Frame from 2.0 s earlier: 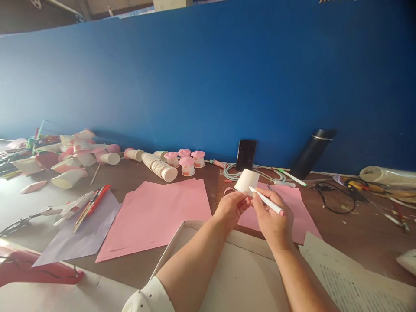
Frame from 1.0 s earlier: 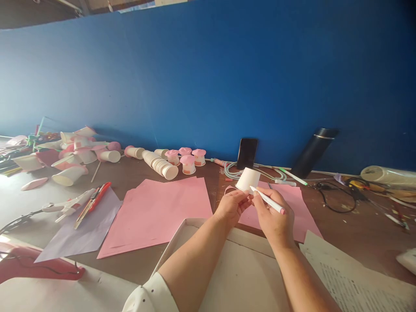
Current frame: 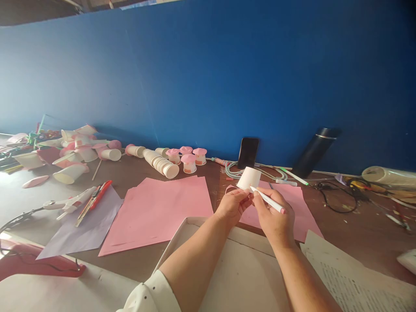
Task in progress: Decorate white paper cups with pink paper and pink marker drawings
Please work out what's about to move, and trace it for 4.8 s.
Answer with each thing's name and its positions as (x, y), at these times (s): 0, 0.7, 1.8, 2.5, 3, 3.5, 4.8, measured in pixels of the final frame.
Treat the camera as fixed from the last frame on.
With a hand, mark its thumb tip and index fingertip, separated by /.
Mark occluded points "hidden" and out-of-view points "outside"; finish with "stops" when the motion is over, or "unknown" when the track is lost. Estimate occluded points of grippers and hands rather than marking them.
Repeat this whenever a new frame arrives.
white marker with pink end: (268, 199) (267, 200) (266, 200) (266, 200) (278, 201) (274, 200) (273, 200)
right hand: (257, 193)/(257, 191) (256, 193)/(257, 191) (255, 194)/(255, 192) (255, 194)/(255, 193) (264, 191)/(266, 188) (261, 192)/(263, 190) (261, 191)/(262, 190)

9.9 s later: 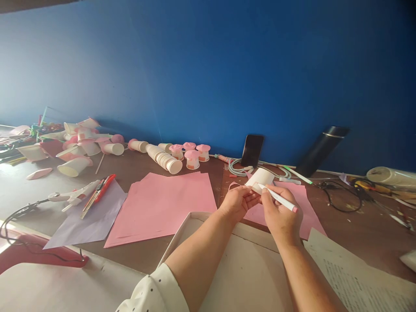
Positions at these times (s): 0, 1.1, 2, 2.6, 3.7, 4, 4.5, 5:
left hand: (251, 187)/(253, 188) (254, 189)/(256, 188) (250, 185)/(249, 187) (248, 185)/(247, 186) stops

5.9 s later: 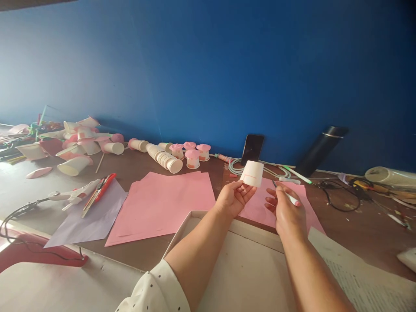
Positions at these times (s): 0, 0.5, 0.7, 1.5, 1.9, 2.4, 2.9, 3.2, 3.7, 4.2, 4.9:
white paper cup: (252, 173) (260, 177) (261, 176) (252, 174) (253, 174) (254, 175) stops
left hand: (243, 181)/(243, 179) (249, 184)/(248, 184) (252, 183)/(254, 183) (248, 181)/(247, 181) (250, 181)/(250, 181) stops
right hand: (278, 185)/(278, 183) (266, 192)/(270, 190) (264, 194)/(268, 189) (265, 188)/(265, 181) (264, 189)/(266, 183) stops

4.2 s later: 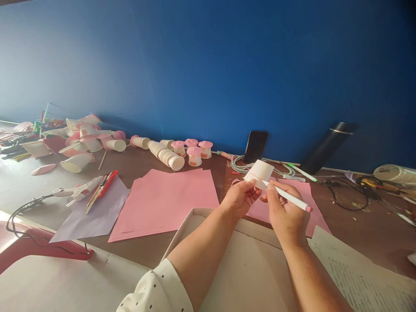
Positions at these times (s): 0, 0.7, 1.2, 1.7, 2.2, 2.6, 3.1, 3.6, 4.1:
white marker with pink end: (287, 196) (286, 196) (285, 195) (284, 195) (284, 195) (283, 196) (282, 196) (282, 195) (297, 197)
left hand: (256, 180)/(256, 180) (256, 180)/(255, 180) (255, 180)/(256, 179) (254, 180)/(256, 179) (255, 180)/(256, 178) (255, 179)/(256, 178) (254, 180)/(254, 179) (254, 180)/(255, 179) (249, 177)/(247, 177)
right hand: (269, 186)/(271, 182) (269, 186)/(269, 184) (268, 186)/(268, 185) (268, 187)/(267, 185) (267, 187)/(268, 185) (267, 188)/(266, 186) (265, 188)/(264, 187) (264, 188)/(264, 188) (282, 183)/(283, 181)

